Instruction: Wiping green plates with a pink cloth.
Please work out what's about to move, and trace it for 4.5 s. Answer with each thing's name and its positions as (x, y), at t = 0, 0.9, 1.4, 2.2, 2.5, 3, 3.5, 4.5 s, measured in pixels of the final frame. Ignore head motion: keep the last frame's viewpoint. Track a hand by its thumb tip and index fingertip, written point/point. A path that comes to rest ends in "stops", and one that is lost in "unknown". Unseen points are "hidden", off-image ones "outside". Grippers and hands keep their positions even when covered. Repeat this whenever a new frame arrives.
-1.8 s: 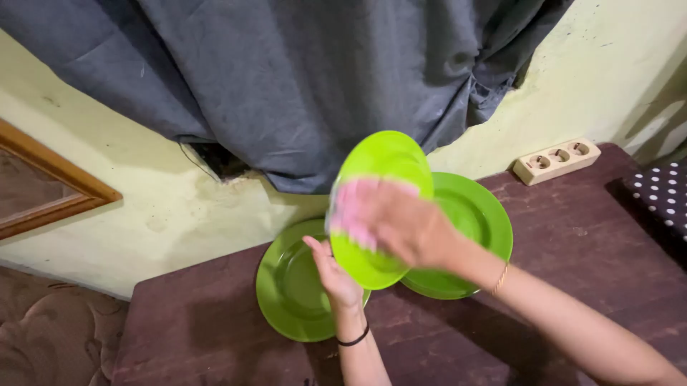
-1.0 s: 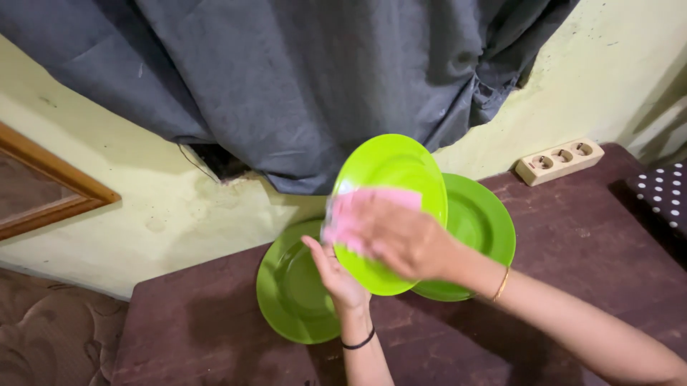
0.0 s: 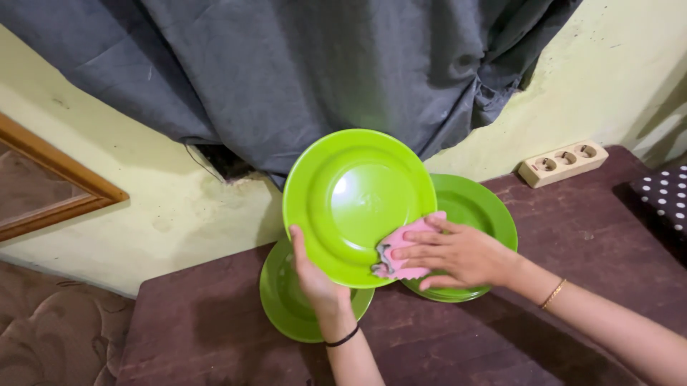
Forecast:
green plastic plate: (360, 208) (366, 191) (382, 217) (360, 204) (356, 203) (355, 206) (372, 214) (403, 215)
pink cloth: (408, 249) (434, 197) (437, 168) (389, 252) (426, 175) (398, 202) (385, 251) (432, 181)
left hand: (292, 229)/(314, 205) (304, 237)/(318, 206) (328, 242)/(326, 256) (290, 233)/(316, 203) (274, 244)/(296, 207) (283, 237)/(307, 207) (285, 238)/(312, 210) (335, 230)/(357, 210)
right hand: (413, 308)/(378, 275) (425, 232)/(441, 178) (442, 212)/(446, 159) (400, 297)/(376, 266) (433, 219)/(413, 174) (398, 259)/(384, 207) (388, 276)/(371, 263) (453, 203)/(436, 178)

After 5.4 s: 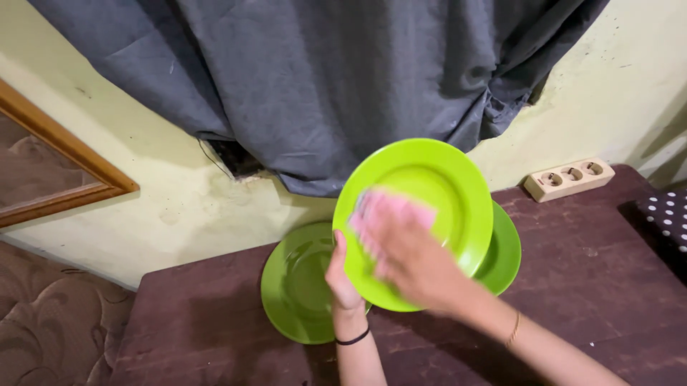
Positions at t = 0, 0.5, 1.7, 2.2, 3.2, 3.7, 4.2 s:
green plastic plate: (413, 223) (388, 212) (363, 203) (380, 210) (427, 231) (422, 226) (411, 220)
pink cloth: (388, 219) (397, 223) (412, 240) (435, 175) (448, 164) (409, 195) (388, 234)
left hand: (333, 234)/(357, 210) (310, 232)/(340, 205) (294, 243)/(310, 209) (307, 241)/(330, 207) (347, 231)/(379, 211) (335, 232)/(363, 211) (327, 232)/(355, 209)
right hand: (384, 251)/(378, 203) (384, 275)/(365, 231) (409, 310)/(381, 258) (424, 228)/(411, 178) (431, 219)/(427, 167) (389, 249)/(388, 202) (393, 279)/(375, 240)

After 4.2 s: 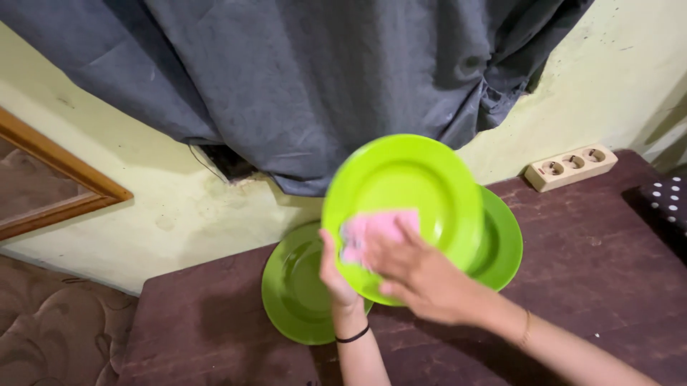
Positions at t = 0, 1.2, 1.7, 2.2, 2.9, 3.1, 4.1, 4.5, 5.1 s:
green plastic plate: (403, 219) (355, 207) (371, 219) (387, 223) (375, 208) (384, 222) (388, 230) (376, 220) (382, 234)
pink cloth: (378, 235) (413, 216) (477, 179) (480, 184) (437, 203) (443, 202) (442, 195) (440, 194) (441, 200)
left hand: (318, 234)/(346, 210) (282, 249)/(303, 212) (291, 250)/(319, 218) (311, 244)/(332, 221) (323, 254)/(336, 225) (324, 252)/(338, 224) (323, 251)/(338, 231) (317, 252)/(331, 223) (315, 254)/(329, 225)
right hand: (385, 280)/(366, 241) (404, 249)/(392, 211) (478, 193)/(483, 156) (496, 165)/(473, 177) (441, 177)/(438, 195) (447, 179)/(442, 194) (439, 182)/(432, 184) (435, 181)/(425, 188) (436, 185)/(433, 197)

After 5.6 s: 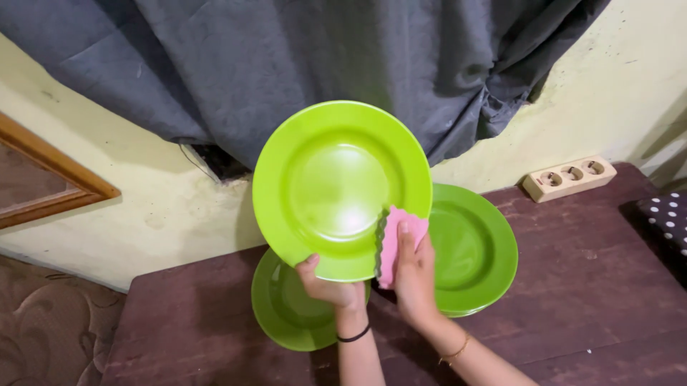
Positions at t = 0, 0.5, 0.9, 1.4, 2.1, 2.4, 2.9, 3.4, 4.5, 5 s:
green plastic plate: (342, 191) (396, 240) (351, 196) (393, 222) (383, 218) (384, 226) (385, 243) (349, 190) (390, 247) (362, 201)
pink cloth: (399, 243) (456, 202) (411, 235) (460, 203) (451, 206) (451, 204) (444, 210) (400, 245) (444, 211) (428, 217)
left hand: (311, 253)/(313, 224) (324, 250)/(343, 234) (322, 262)/(320, 234) (319, 232)/(325, 219) (309, 227)/(330, 230) (306, 232)/(327, 232) (310, 232)/(322, 230) (293, 244)/(293, 225) (319, 231)/(332, 229) (296, 232)/(312, 219)
right hand: (410, 225)/(394, 220) (453, 185)/(442, 195) (423, 223)/(406, 215) (460, 184)/(447, 190) (450, 186)/(442, 196) (449, 186)/(435, 188) (447, 187)/(437, 196) (412, 226)/(396, 219) (442, 193)/(436, 199) (435, 199)/(419, 202)

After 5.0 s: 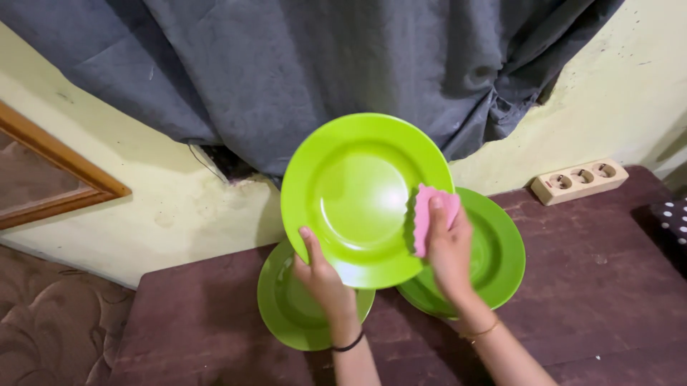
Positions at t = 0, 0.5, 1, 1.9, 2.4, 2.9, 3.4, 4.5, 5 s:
green plastic plate: (367, 200) (366, 202) (383, 212) (357, 192) (380, 231) (355, 178) (408, 252) (369, 201) (373, 203)
pink cloth: (433, 217) (430, 225) (454, 209) (412, 237) (445, 206) (413, 229) (465, 207) (433, 223) (445, 211)
left hand: (303, 232)/(318, 219) (300, 236)/(313, 222) (309, 229)/(318, 216) (296, 240)/(297, 224) (305, 230)/(323, 231) (309, 232)/(303, 215) (340, 230)/(355, 232) (303, 238)/(313, 220) (307, 231)/(310, 212)
right hand: (440, 199)/(424, 202) (443, 213)/(422, 215) (452, 190)/(437, 196) (424, 225)/(405, 217) (449, 187)/(432, 193) (418, 213)/(402, 219) (463, 189)/(455, 198) (445, 211)/(425, 211) (445, 191)/(431, 203)

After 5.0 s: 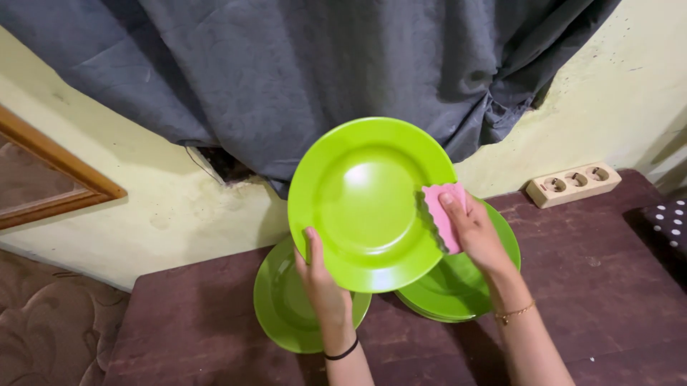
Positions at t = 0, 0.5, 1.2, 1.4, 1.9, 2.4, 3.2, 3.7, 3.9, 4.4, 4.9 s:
green plastic plate: (374, 205) (402, 244) (367, 200) (350, 187) (402, 241) (389, 222) (380, 215) (393, 237) (369, 221) (354, 188) (390, 216)
pink cloth: (444, 213) (459, 210) (430, 228) (407, 237) (461, 209) (459, 203) (450, 215) (455, 206) (442, 211) (425, 224) (454, 212)
left hand: (308, 232)/(311, 214) (332, 228)/(348, 224) (301, 241)/(300, 225) (302, 240)/(305, 220) (334, 227)/(345, 227) (317, 228)/(332, 224) (309, 231)/(319, 219) (322, 229)/(338, 228) (297, 232)/(311, 221) (299, 235)/(307, 218) (321, 226)/(339, 225)
right hand: (445, 194)/(431, 205) (456, 193)/(448, 197) (438, 217)/(417, 219) (414, 220)/(397, 222) (458, 192)/(446, 196) (459, 186)/(444, 191) (446, 197)/(433, 201) (457, 187)/(440, 187) (451, 195)/(434, 191) (425, 207)/(409, 216) (449, 196)/(438, 192)

